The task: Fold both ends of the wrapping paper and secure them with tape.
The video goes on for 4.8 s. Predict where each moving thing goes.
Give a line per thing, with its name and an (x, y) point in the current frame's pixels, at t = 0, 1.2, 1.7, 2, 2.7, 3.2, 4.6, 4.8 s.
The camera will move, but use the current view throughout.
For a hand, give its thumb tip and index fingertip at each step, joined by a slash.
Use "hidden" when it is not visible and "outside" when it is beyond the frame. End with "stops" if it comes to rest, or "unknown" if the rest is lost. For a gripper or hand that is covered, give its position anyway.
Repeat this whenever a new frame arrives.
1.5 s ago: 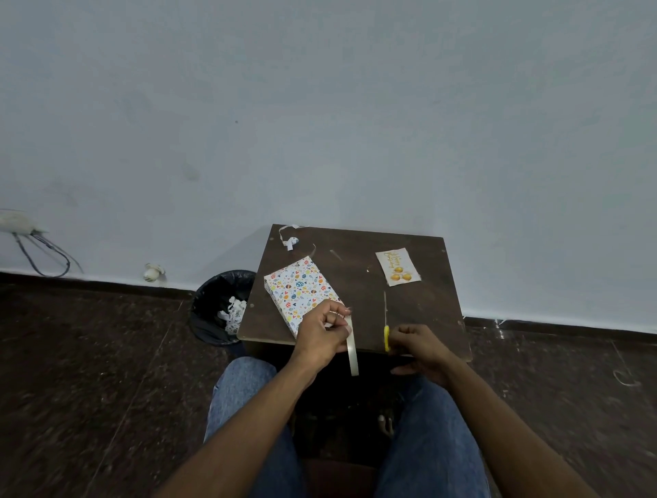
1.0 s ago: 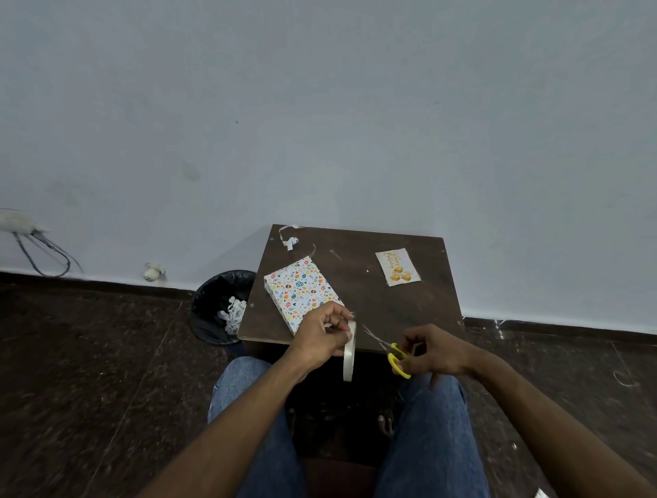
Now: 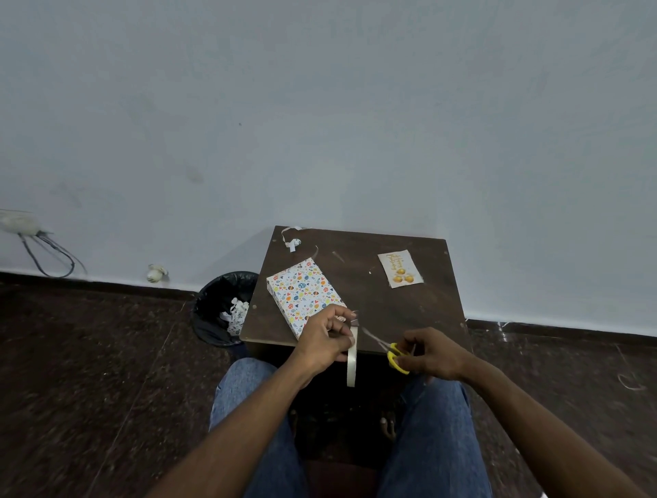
roll of clear tape: (352, 358) (358, 333) (385, 304) stops
yellow-handled scissors: (388, 349) (407, 330) stops
left hand: (349, 340)/(355, 321) (347, 331)/(329, 294) (325, 335)/(332, 306) (322, 335)/(331, 309) (325, 345)/(343, 324) (324, 337)/(340, 321) (297, 339)/(307, 312) (301, 340)/(308, 313)
right hand: (394, 360)/(404, 361) (351, 359)/(366, 357) (384, 333)/(386, 324) (376, 326)/(379, 316) (341, 324)/(341, 326) (345, 310)/(340, 325) (337, 347)/(343, 350) (328, 342)/(343, 346)

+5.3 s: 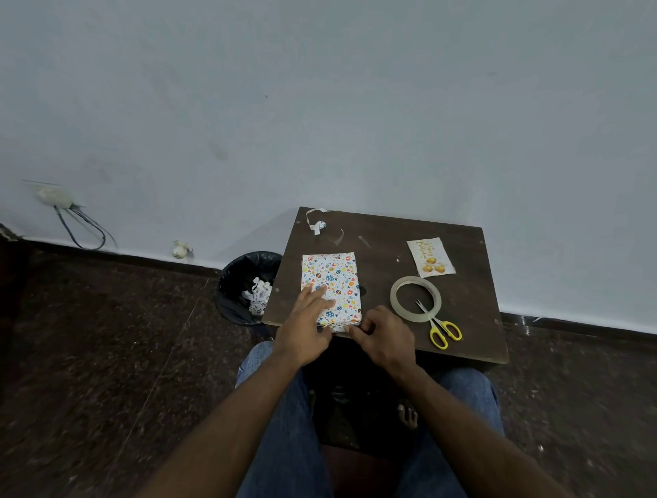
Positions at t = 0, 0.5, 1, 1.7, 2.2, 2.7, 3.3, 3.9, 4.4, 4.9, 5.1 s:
roll of clear tape: (416, 299) (416, 299) (416, 299) (416, 299) (416, 299) (416, 299) (416, 299) (416, 299) (416, 299) (412, 295) (398, 291)
left hand: (326, 328)/(333, 302) (335, 329)/(334, 305) (334, 326)/(332, 304) (346, 327)/(332, 304) (345, 321)/(333, 304) (344, 323)/(333, 305) (345, 321)/(332, 307) (343, 321)/(332, 307) (343, 321)/(332, 305) (349, 317)/(337, 298) (355, 300)/(349, 287)
right hand: (349, 327)/(369, 334) (355, 334)/(369, 339) (349, 334)/(360, 340) (350, 330)/(363, 336) (360, 330)/(362, 334) (361, 324)/(366, 328) (366, 325)/(372, 324) (355, 344)/(353, 320) (369, 337)/(361, 320) (410, 312)/(410, 312) (403, 310)/(398, 306)

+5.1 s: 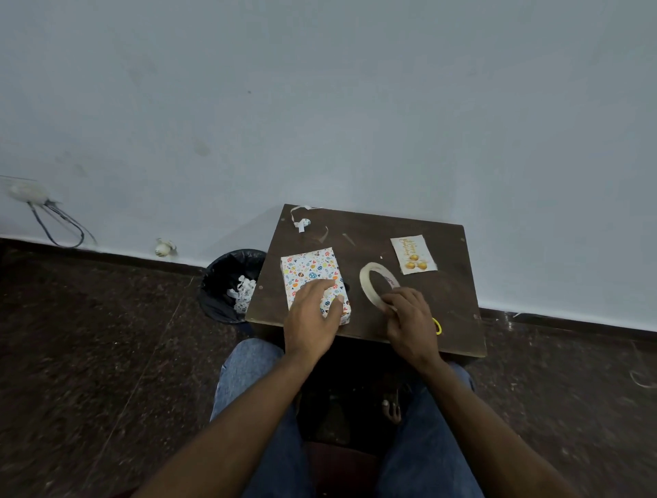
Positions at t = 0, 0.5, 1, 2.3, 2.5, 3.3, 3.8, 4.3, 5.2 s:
roll of clear tape: (381, 287) (371, 298) (377, 300) (368, 331) (367, 330) (361, 339) (363, 343) (361, 344) (365, 340)
yellow-handled scissors: (436, 324) (436, 324) (436, 324) (436, 324) (414, 313) (403, 323) (392, 338) (390, 330) (418, 320)
left hand: (338, 296)/(333, 284) (351, 302)/(352, 300) (360, 300)/(359, 303) (364, 312)/(368, 296) (362, 312)/(370, 297) (356, 317)/(364, 303) (361, 322)/(369, 308) (358, 323)/(367, 308) (363, 318)/(366, 296)
right hand: (386, 306)/(381, 302) (369, 319)/(368, 318) (369, 312)/(373, 301) (367, 321)/(366, 304) (407, 317)/(405, 310) (407, 340)/(407, 346) (396, 351)/(409, 348) (394, 339)/(409, 340) (420, 331)/(436, 334)

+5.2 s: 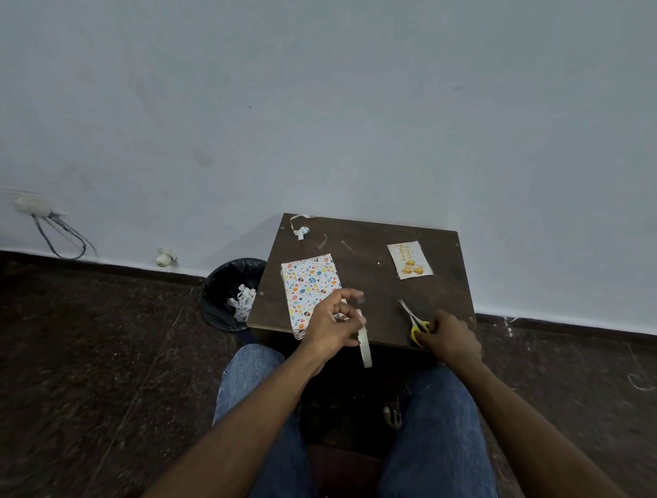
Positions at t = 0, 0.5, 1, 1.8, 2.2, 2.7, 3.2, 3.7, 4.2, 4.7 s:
roll of clear tape: (363, 341) (360, 324) (366, 319) (388, 306) stops
left hand: (361, 320)/(363, 298) (354, 310)/(338, 267) (347, 317)/(322, 270) (348, 336)/(353, 298) (349, 338)/(353, 302) (343, 340)/(353, 308) (305, 323)/(308, 300) (322, 335)/(320, 308) (334, 339)/(320, 316) (331, 346)/(319, 316)
right hand: (417, 333)/(432, 335) (360, 335)/(364, 334) (356, 340)/(356, 342) (368, 296)/(363, 306) (363, 312)/(359, 318) (352, 312)/(349, 319) (342, 334)/(342, 339) (339, 342)/(337, 342) (349, 343)/(345, 344) (351, 346)/(349, 348)

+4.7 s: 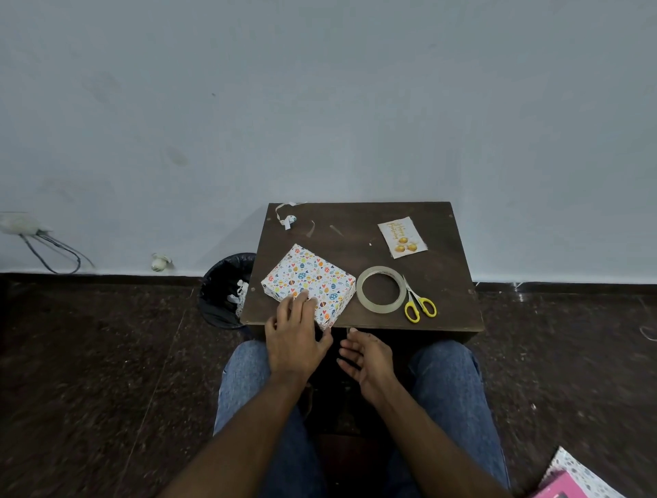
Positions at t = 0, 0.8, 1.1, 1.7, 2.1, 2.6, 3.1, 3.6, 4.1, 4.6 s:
left hand: (327, 335)/(313, 307) (326, 335)/(311, 304) (325, 335)/(311, 304) (326, 335)/(312, 304) (326, 334)/(311, 303) (324, 334)/(311, 302) (324, 329)/(311, 301) (291, 293)/(271, 298) (291, 302)/(270, 261) (282, 275)/(282, 258)
right hand: (347, 333)/(346, 336) (328, 324)/(327, 333) (327, 323)/(328, 332) (330, 327)/(329, 330) (329, 326)/(328, 330) (326, 326)/(327, 332) (329, 330)/(328, 333) (339, 278)/(350, 263) (326, 297)/(340, 271) (354, 253)/(344, 250)

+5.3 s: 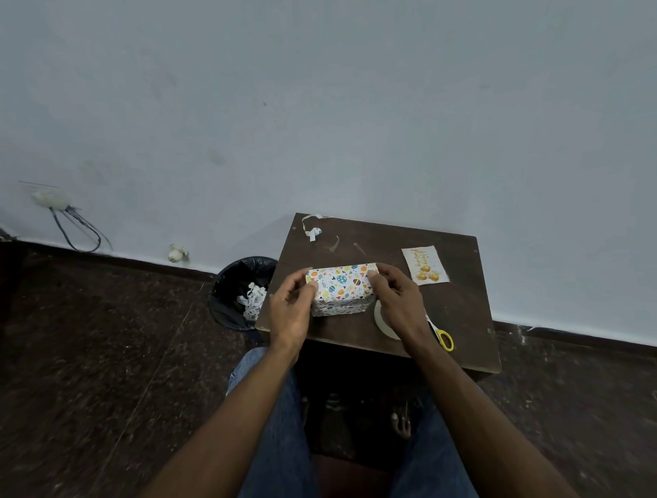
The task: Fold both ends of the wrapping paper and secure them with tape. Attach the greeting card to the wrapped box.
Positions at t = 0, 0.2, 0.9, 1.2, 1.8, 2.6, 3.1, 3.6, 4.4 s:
gift box wrapped in colorful patterned paper: (342, 287) (342, 290) (332, 308) (335, 301) (323, 291) (343, 279) (333, 300) stops
white greeting card with gold balloons: (425, 265) (425, 265) (425, 265) (425, 265) (425, 265) (422, 263) (368, 259) (342, 283) (372, 297)
left hand: (317, 281)/(317, 269) (311, 276)/(316, 273) (322, 315)/(319, 312) (320, 307)/(317, 300) (302, 280)/(300, 281) (324, 282)/(305, 264) (336, 263)/(338, 259) (336, 255)/(337, 246) (348, 287)/(342, 285)
right hand: (372, 271)/(369, 265) (371, 274)/(369, 267) (348, 321)/(363, 305) (349, 313)/(361, 303) (376, 298)/(373, 303) (421, 272)/(438, 272) (385, 253)/(385, 255) (358, 291)/(356, 293) (376, 264)/(376, 270)

